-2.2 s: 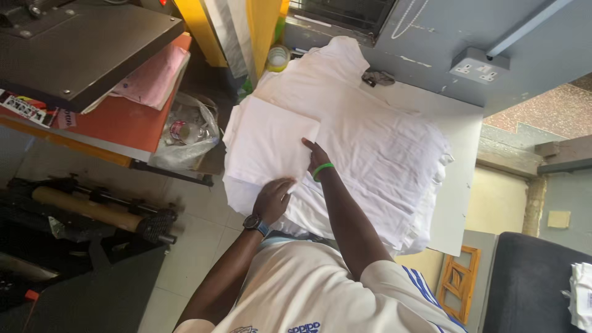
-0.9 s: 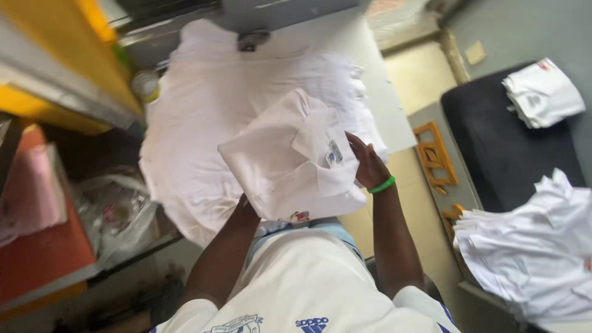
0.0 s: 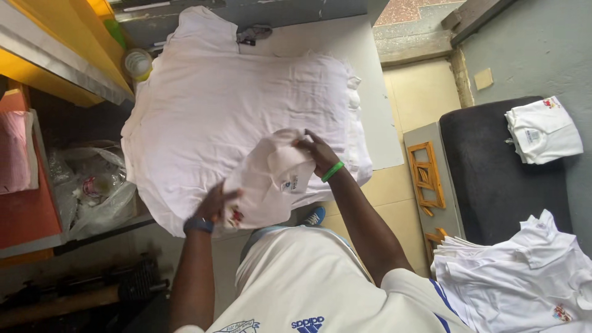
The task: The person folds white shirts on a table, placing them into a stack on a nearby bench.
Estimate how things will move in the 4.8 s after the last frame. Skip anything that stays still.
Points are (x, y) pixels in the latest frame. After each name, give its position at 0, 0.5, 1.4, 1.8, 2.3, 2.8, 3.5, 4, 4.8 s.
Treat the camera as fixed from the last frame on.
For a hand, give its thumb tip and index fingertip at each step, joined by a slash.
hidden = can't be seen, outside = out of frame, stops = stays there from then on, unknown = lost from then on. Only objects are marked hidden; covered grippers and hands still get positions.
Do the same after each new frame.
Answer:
white polo shirt with colorful logo: (268, 180) (275, 141) (276, 144) (298, 157) (423, 181) (478, 185) (541, 136) (542, 126) (542, 126)
left hand: (247, 190)/(248, 180) (251, 159)/(239, 161) (261, 170)/(249, 173) (282, 158)/(279, 154) (390, 176)/(397, 159) (484, 162)/(472, 159) (509, 123)/(504, 114) (410, 144)/(411, 147) (382, 207)/(379, 202)
right hand: (294, 148)/(295, 135) (313, 152)/(319, 146) (311, 145)/(322, 145) (337, 152)/(336, 152) (466, 211)/(464, 201) (503, 211)/(502, 217) (526, 167)/(531, 171) (449, 202)/(446, 204) (380, 271)/(380, 269)

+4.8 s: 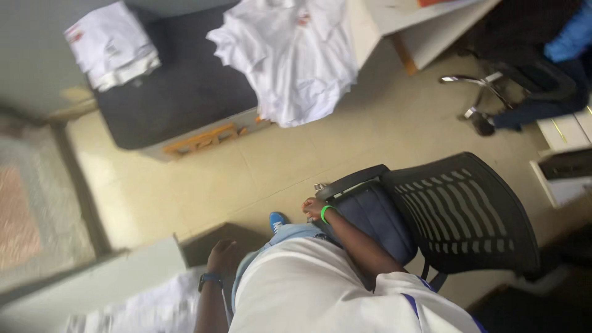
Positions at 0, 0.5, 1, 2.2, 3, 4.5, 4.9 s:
white polo shirt with colorful logo: (148, 310) (148, 310) (148, 310) outside outside outside outside
left hand: (235, 236)/(232, 234) outside outside outside outside outside outside
right hand: (303, 210)/(302, 208) (232, 269)/(231, 259) outside (188, 316)/(191, 311) (195, 311)/(191, 303) (140, 319)/(141, 303) (170, 301)/(172, 283)

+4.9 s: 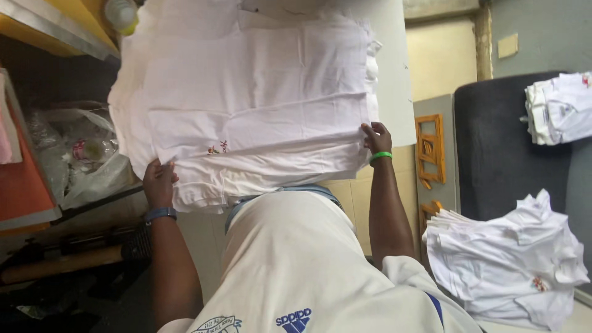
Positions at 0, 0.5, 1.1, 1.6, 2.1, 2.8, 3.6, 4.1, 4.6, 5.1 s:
white polo shirt with colorful logo: (259, 88) (257, 94) (259, 102) (261, 105) (255, 104) (257, 102) (259, 98) (255, 100) (260, 102) (254, 99)
left hand: (171, 162)/(163, 160) (160, 158)/(159, 160) (172, 171)/(164, 172) (180, 156)/(170, 159) (185, 162)/(184, 159) (184, 173)/(173, 163) (169, 150)/(156, 140) (170, 178)/(157, 180) (161, 186)/(157, 186) (137, 79)/(132, 77)
right hand: (360, 125)/(368, 125) (361, 132)/(367, 133) (366, 135)/(375, 128) (232, 151)/(239, 152) (228, 153)/(234, 147) (232, 153)/(239, 148) (244, 145)/(247, 128) (225, 152)/(219, 135) (226, 143)/(224, 135) (293, 71)/(292, 60)

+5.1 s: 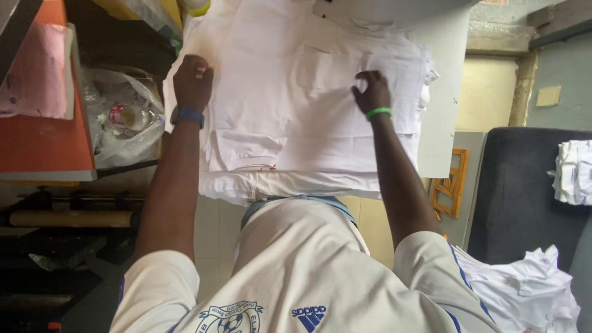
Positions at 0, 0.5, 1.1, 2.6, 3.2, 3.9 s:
white polo shirt with colorful logo: (305, 106) (312, 108) (312, 111) (311, 133) (307, 132) (312, 132)
left hand: (205, 67)/(201, 64) (235, 43)/(224, 35) (227, 83)/(221, 73) (234, 122)/(226, 114) (237, 156)/(239, 153) (214, 84)/(214, 84)
right hand: (350, 88)/(352, 78) (408, 75)/(406, 52) (420, 92)/(418, 88) (281, 113)/(282, 100) (291, 155)/(289, 149) (347, 116)/(346, 104)

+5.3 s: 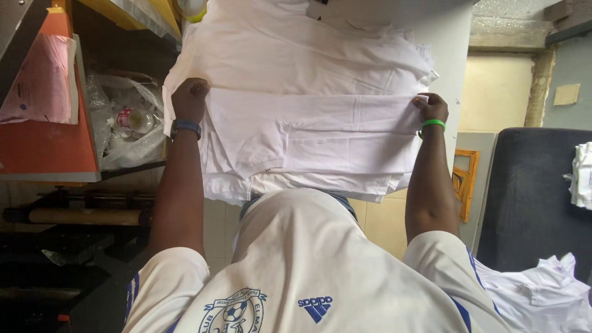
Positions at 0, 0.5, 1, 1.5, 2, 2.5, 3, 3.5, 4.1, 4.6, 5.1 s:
white polo shirt with colorful logo: (310, 132) (302, 134) (300, 134) (301, 131) (301, 132) (303, 133) (305, 133) (306, 135) (301, 135) (298, 135) (269, 132)
left hand: (205, 83)/(205, 79) (231, 165)/(242, 154) (234, 169)/(243, 158) (231, 112)/(229, 110) (226, 133)/(217, 115) (232, 142)/(233, 135) (286, 155)/(290, 148) (318, 159)/(323, 151) (332, 160)/(336, 151) (337, 135)/(343, 126) (299, 130)/(311, 121)
right hand: (410, 97)/(417, 93) (303, 163)/(295, 156) (281, 155)/(278, 153) (284, 123)/(284, 121) (280, 127)/(285, 121) (314, 128)/(316, 126) (416, 145)/(419, 147) (404, 136)/(408, 141) (406, 124)/(403, 131) (403, 127)/(407, 118) (313, 134)/(313, 126)

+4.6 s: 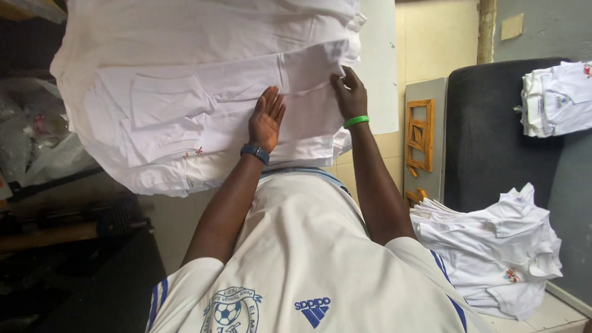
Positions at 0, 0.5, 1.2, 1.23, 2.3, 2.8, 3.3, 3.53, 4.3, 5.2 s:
white polo shirt with colorful logo: (227, 106) (193, 109) (196, 112) (197, 112) (180, 112) (202, 111) (201, 108) (203, 107) (144, 123) (128, 128)
left hand: (264, 98)/(271, 88) (223, 99)/(237, 89) (234, 109)/(222, 97) (235, 113)/(221, 101) (233, 149)/(232, 153) (299, 154)/(296, 140) (289, 142)/(297, 132) (287, 144)/(292, 141) (148, 169)/(144, 169) (120, 172)/(125, 173)
right hand: (333, 78)/(336, 68) (242, 103)/(241, 94) (262, 73)/(259, 65) (260, 73)/(257, 63) (226, 68)/(222, 64) (281, 61)/(285, 53) (282, 62)/(279, 56) (281, 59)/(280, 54) (114, 63)/(112, 60) (88, 95)/(82, 74)

